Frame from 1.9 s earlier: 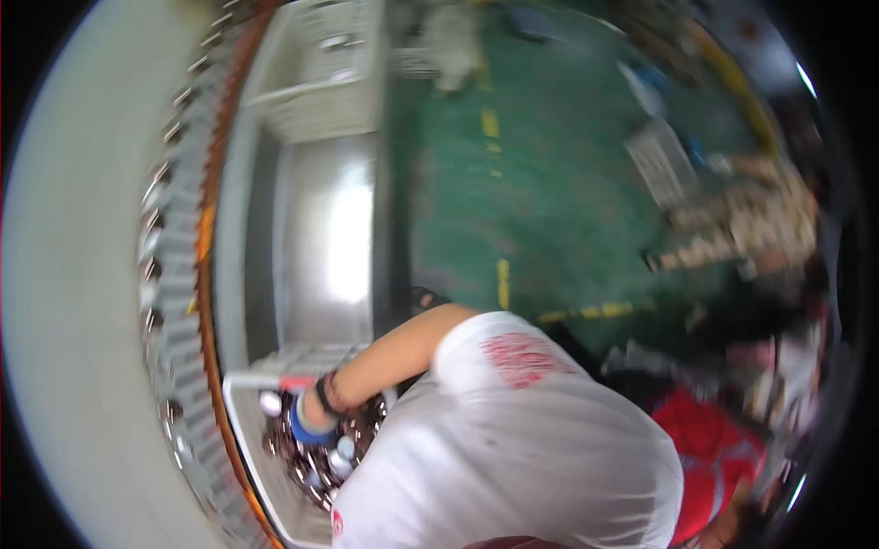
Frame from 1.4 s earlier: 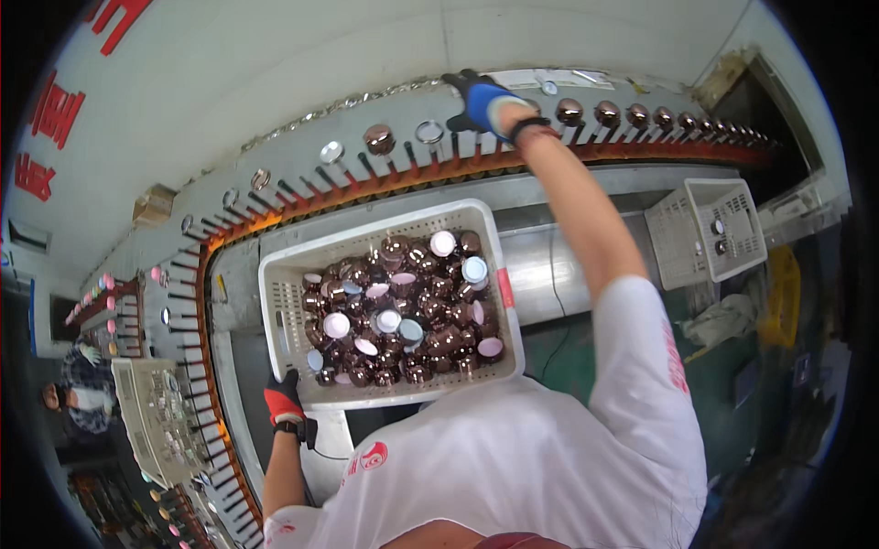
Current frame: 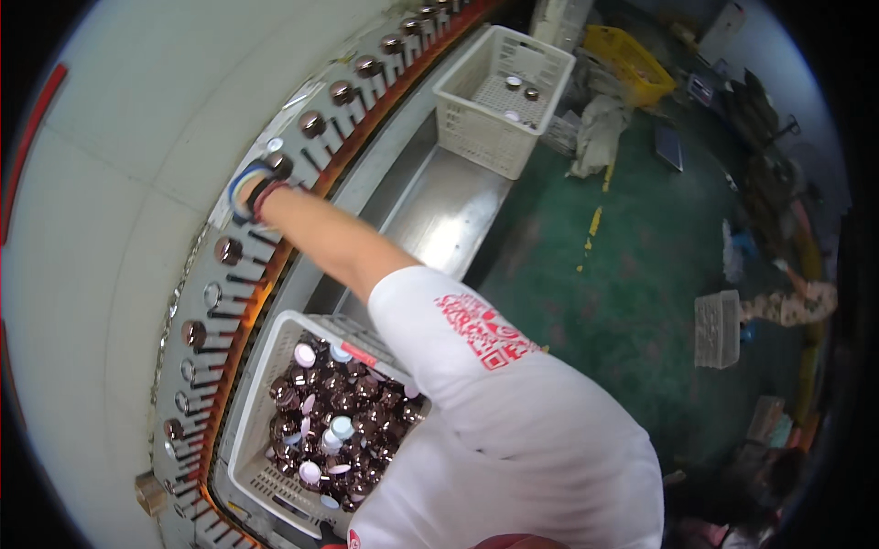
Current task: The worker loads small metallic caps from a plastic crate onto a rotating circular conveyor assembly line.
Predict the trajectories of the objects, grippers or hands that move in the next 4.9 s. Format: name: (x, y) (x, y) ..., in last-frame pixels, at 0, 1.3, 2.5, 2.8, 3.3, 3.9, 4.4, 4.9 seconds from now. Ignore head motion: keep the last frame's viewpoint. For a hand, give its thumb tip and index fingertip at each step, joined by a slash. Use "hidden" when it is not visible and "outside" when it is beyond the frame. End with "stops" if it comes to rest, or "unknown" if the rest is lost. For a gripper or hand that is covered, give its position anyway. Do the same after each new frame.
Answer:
white plastic crate with red tape: (330, 423) (350, 412) (351, 424) (340, 424) (333, 454) (345, 426) (379, 358) (412, 288)
left hand: (340, 520)/(320, 513) (335, 512)/(331, 511) (329, 517)/(324, 516) (314, 513)/(306, 515) (321, 507)/(318, 506) (331, 523)/(327, 521) (359, 482)/(352, 480) (390, 418)/(380, 418)
right hand: (240, 211)/(242, 202) (262, 234)/(252, 215) (289, 169)/(293, 155) (271, 214)/(272, 209) (343, 451)/(323, 432) (261, 224)/(260, 214) (348, 74)/(344, 45) (380, 87)/(359, 59)

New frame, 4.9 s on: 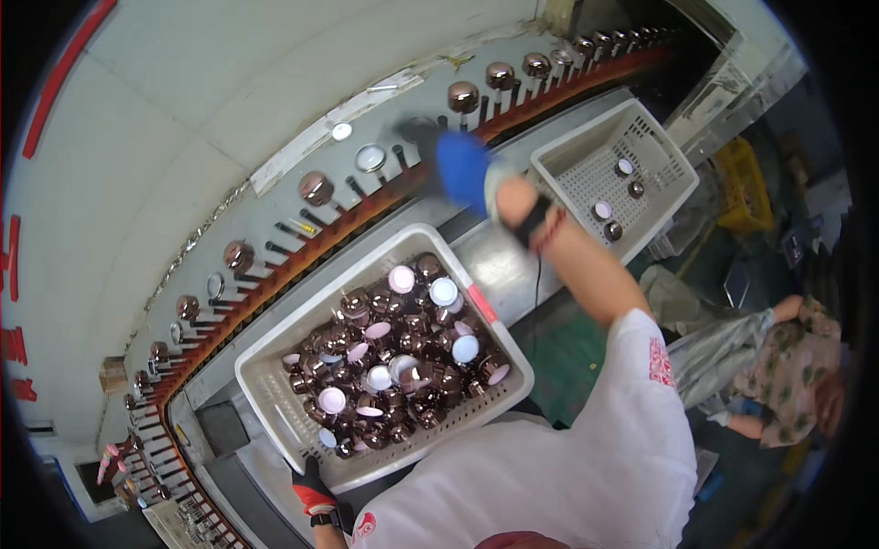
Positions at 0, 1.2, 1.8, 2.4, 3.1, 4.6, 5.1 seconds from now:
white plastic crate with red tape: (385, 360) (382, 372) (362, 461) (423, 400) (491, 463) outside outside
left hand: (311, 459)/(305, 452) (328, 470)/(324, 464) (318, 522)/(311, 503) (309, 443)/(306, 418) (453, 364)/(462, 347) (423, 464)/(441, 476) (440, 487)/(427, 483)
right hand: (405, 183)/(397, 131) (500, 151)/(509, 142) (439, 455)/(443, 429) (528, 432)/(526, 422) (518, 546)/(518, 537) outside/(637, 536) outside/(624, 532)

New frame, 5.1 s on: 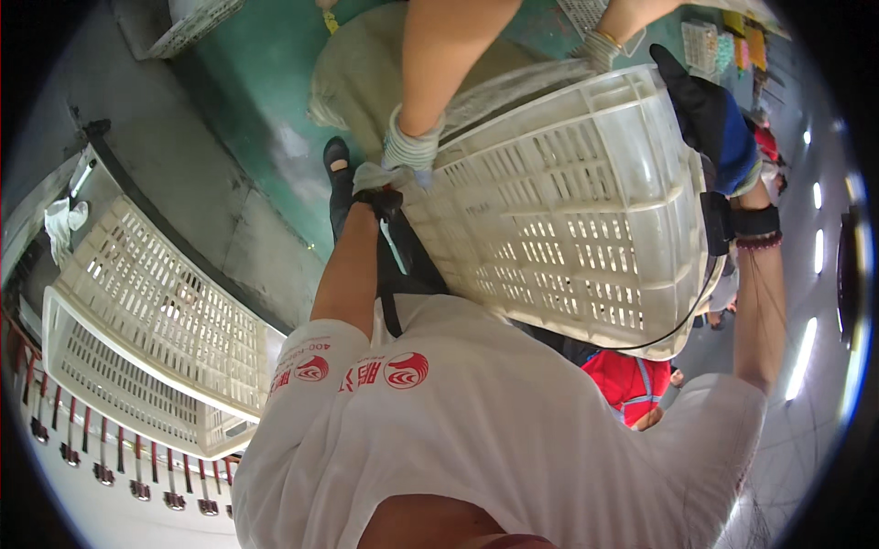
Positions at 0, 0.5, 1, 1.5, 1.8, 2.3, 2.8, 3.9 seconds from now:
white plastic crate with red tape: (556, 213) (425, 81) (241, 171) (235, 202) (232, 205) (225, 236) (214, 245) (167, 355)
left hand: (406, 169)/(393, 181) (276, 127)/(284, 129) (238, 299)/(245, 305) (246, 325)/(254, 325) (257, 327)/(265, 324) (245, 337)/(250, 336) (116, 358)/(110, 362) (157, 403)/(149, 409)
right hand: (677, 102)/(649, 53) (546, 69)/(553, 85) (304, 47)/(317, 42) (271, 64)/(284, 58) (262, 48)/(269, 47) (242, 105)/(265, 98) (234, 120)/(253, 107) (108, 340)/(86, 361)

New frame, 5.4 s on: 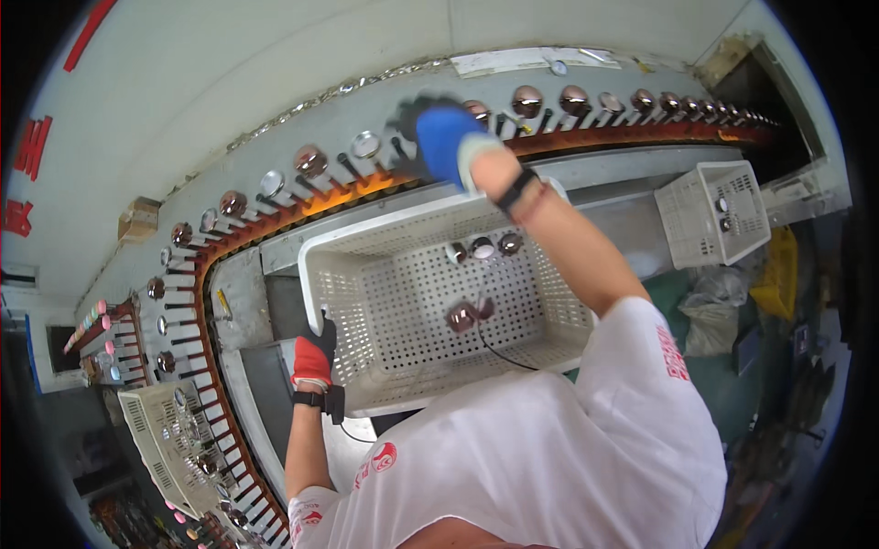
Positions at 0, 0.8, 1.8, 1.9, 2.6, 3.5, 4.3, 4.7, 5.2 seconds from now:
white plastic crate with red tape: (442, 302) (470, 307) (473, 297) (470, 294) (472, 299) (524, 322) (527, 324) (571, 337) (593, 324)
left hand: (332, 323)/(326, 320) (335, 325)/(329, 328) (335, 317)/(336, 326) (334, 314)/(335, 325) (336, 321)/(337, 334) (349, 310)/(352, 320) (365, 304)/(353, 303) (516, 146)/(519, 103) (532, 160)/(513, 154)
right hand: (404, 155)/(405, 137) (486, 146)/(489, 141) (563, 92)/(564, 78) (559, 100)/(560, 95) (585, 112)/(582, 108) (602, 306)/(599, 297) (616, 333)/(628, 316) (594, 316)/(595, 309) (592, 306)/(593, 303)

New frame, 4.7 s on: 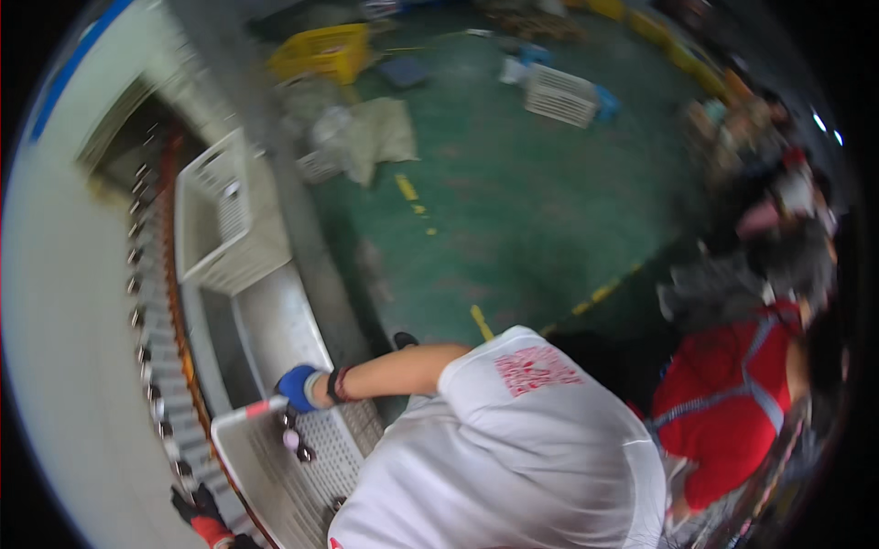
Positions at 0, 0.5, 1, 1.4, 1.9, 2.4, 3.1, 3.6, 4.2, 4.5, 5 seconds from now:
white plastic crate with red tape: (295, 474) (282, 448) (304, 521) (276, 512) (262, 510) (245, 479) (259, 467) (258, 467) (296, 512) stops
left hand: (199, 494)/(173, 493) (200, 496)/(205, 493) (272, 540)/(256, 533) (185, 516)/(167, 515) (219, 516)/(202, 507) (186, 473)/(182, 471) (162, 461)/(160, 457) (231, 485)/(220, 482) (342, 507)/(327, 502) (311, 493)/(300, 484) (235, 536)/(225, 535)
right hand: (292, 409)/(289, 404) (286, 409)/(287, 402) (281, 453)/(283, 443) (240, 444)/(238, 432) (234, 441)/(231, 430) (243, 411)/(241, 405) (255, 415)/(253, 406) (254, 418)/(252, 407) (265, 444)/(262, 436) (266, 422)/(262, 408) (267, 419)/(264, 409)

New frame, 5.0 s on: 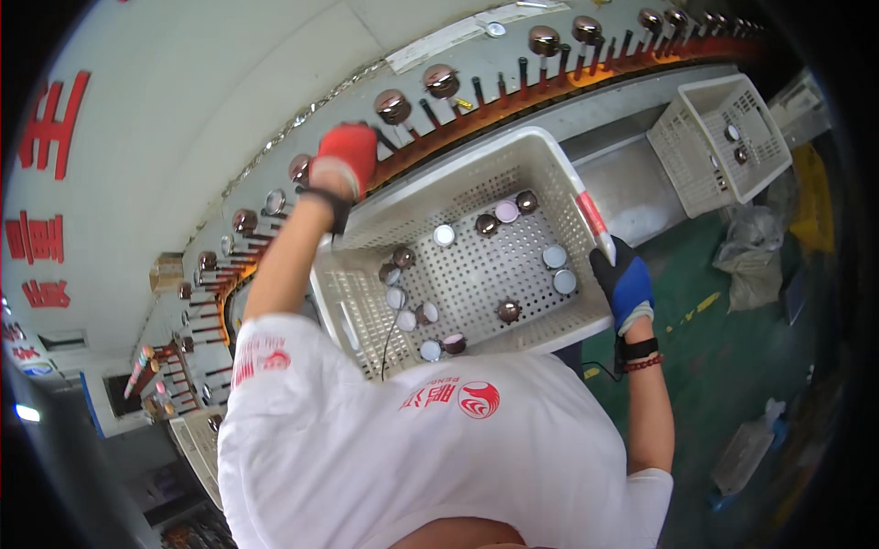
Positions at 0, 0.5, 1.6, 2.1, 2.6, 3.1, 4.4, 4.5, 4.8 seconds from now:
white plastic crate with red tape: (460, 261) (534, 247) (453, 233) (469, 265) (480, 250) (508, 239) (473, 278) stops
shiny bronze cap: hidden hidden hidden (466, 72) (501, 202) hidden hidden hidden hidden
left hand: (387, 162)/(382, 144) (469, 105)/(463, 104) (416, 215)/(420, 182) (487, 89)/(476, 51) (507, 192)/(519, 159) (517, 66)/(511, 60) (403, 212)/(394, 191) (405, 213)/(395, 194) (388, 204)/(372, 197)
right hand: (596, 252)/(599, 242) (626, 260)/(626, 254) (526, 218)/(525, 213) (593, 255)/(598, 240) (593, 252)/(598, 236) (586, 249)/(587, 235) (597, 210)/(616, 155) (593, 196)/(613, 138) (454, 74)/(438, 40)

